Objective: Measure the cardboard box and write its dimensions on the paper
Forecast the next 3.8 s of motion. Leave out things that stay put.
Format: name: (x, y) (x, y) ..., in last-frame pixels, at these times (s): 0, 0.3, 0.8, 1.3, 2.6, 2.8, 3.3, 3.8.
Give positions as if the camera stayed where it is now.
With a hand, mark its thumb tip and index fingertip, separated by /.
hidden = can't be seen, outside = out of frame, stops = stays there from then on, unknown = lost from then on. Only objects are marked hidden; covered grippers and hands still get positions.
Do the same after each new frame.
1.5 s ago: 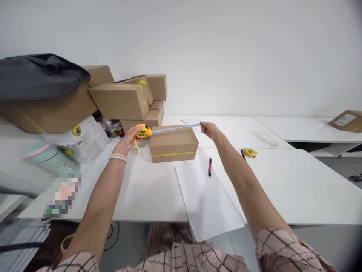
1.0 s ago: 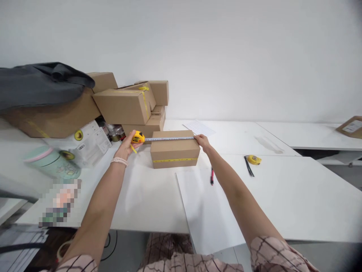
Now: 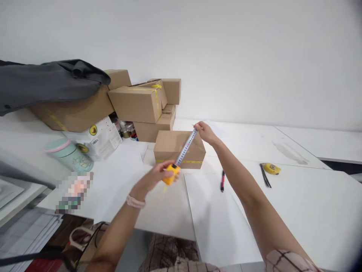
yellow tape measure with yellow strap: (171, 174) (183, 169) (180, 154) (183, 159) (161, 156) (163, 154) (201, 195) (201, 191)
small cardboard box with yellow tape: (179, 150) (179, 150) (179, 150) (179, 150) (197, 161) (196, 157) (193, 153) (193, 152)
left hand: (175, 173)/(177, 164) (184, 157)/(187, 163) (181, 142)/(182, 148) (185, 147)/(186, 152) (160, 150)/(161, 148) (166, 150)/(164, 146) (208, 195)/(203, 185) (209, 194)/(204, 182)
right hand: (195, 126)/(195, 130) (186, 127)/(184, 130) (188, 126)/(184, 125) (182, 133)/(180, 132) (208, 134)/(213, 144) (207, 134)/(208, 143) (203, 127)/(203, 141) (197, 131)/(204, 142)

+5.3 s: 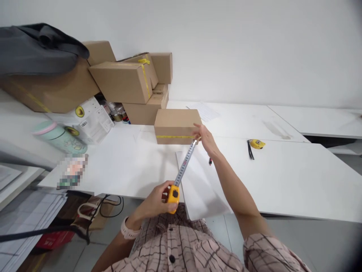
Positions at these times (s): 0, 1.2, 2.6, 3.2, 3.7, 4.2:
yellow tape measure with yellow strap: (173, 196) (165, 116) stops
red and black pen: (210, 161) hidden (227, 169) (229, 164) (190, 147) (189, 143)
left hand: (178, 206)/(179, 188) (169, 120)/(168, 112) (192, 183)/(188, 170) (192, 187)/(189, 174) (187, 178)/(189, 163) (184, 172)/(187, 158)
right hand: (200, 125)/(190, 129) (214, 155)/(212, 151) (219, 172)/(222, 170) (223, 164)/(224, 168) (186, 143)/(184, 148) (185, 145)/(185, 147)

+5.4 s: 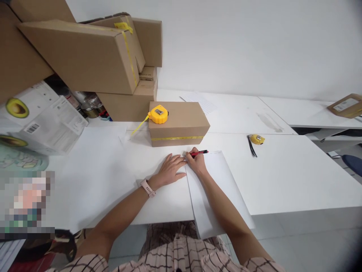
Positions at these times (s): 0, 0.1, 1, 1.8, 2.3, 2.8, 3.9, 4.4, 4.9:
red and black pen: (197, 153) (197, 153) (197, 153) (198, 152) (199, 152) (199, 152) (198, 153) (206, 170) (207, 171)
left hand: (185, 173)/(188, 164) (185, 173)/(188, 164) (185, 173)/(188, 164) (185, 173)/(188, 164) (185, 173)/(188, 164) (185, 173)/(188, 164) (185, 173)/(188, 165) (186, 173)/(187, 165) (167, 121)/(157, 103)
right hand: (187, 153)/(191, 156) (187, 153)/(191, 157) (188, 153)/(191, 157) (189, 153)/(192, 157) (189, 153)/(193, 156) (190, 153)/(194, 156) (190, 152)/(193, 156) (213, 166)/(204, 159) (218, 156)/(210, 150)

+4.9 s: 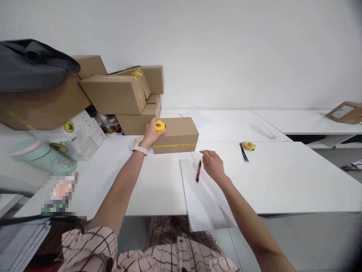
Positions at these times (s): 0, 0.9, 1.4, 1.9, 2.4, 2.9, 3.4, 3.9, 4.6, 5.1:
yellow tape measure with yellow strap: (159, 126) (151, 119) (142, 125) (144, 125) (175, 163) (183, 142) (187, 146) (160, 150) (153, 133) (188, 168)
left hand: (165, 131)/(157, 119) (152, 113)/(153, 115) (142, 119)/(142, 121) (145, 119)/(146, 121) (177, 157)/(182, 157) (182, 132)/(186, 138) (187, 135)/(189, 141) (163, 146)/(159, 142) (157, 129)/(155, 128) (193, 165)/(188, 159)
right hand: (206, 158)/(200, 153) (195, 116)/(200, 117) (192, 123)/(195, 125) (192, 123)/(195, 128) (182, 113)/(182, 119) (178, 116)/(176, 114) (177, 119)/(174, 118) (198, 112)/(196, 114) (194, 114)/(193, 120) (186, 107)/(188, 117)

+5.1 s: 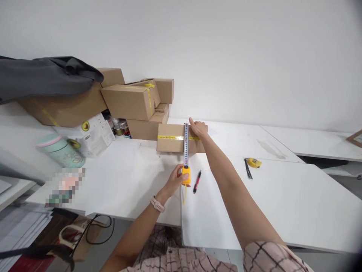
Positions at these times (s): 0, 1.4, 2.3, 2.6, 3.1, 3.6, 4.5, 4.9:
yellow tape measure with yellow strap: (186, 177) (164, 195) (178, 230) (164, 201) (152, 177) (149, 178) stops
small cardboard box with yellow tape: (181, 138) (180, 148) stops
red and black pen: (197, 181) (197, 181) (197, 181) (197, 182) (202, 180) (203, 185) (197, 168) (197, 169)
left hand: (190, 174)/(187, 168) (166, 197)/(165, 183) (180, 248)/(177, 205) (168, 209)/(163, 184) (157, 181)/(156, 169) (193, 203)/(190, 184) (187, 190)/(188, 182) (187, 190)/(188, 180)
right hand: (190, 118)/(191, 128) (187, 137)/(193, 138) (200, 184)/(196, 190) (194, 179)/(195, 179) (202, 183)/(197, 180) (201, 190)/(199, 186) (189, 166)/(190, 170) (188, 167)/(191, 171)

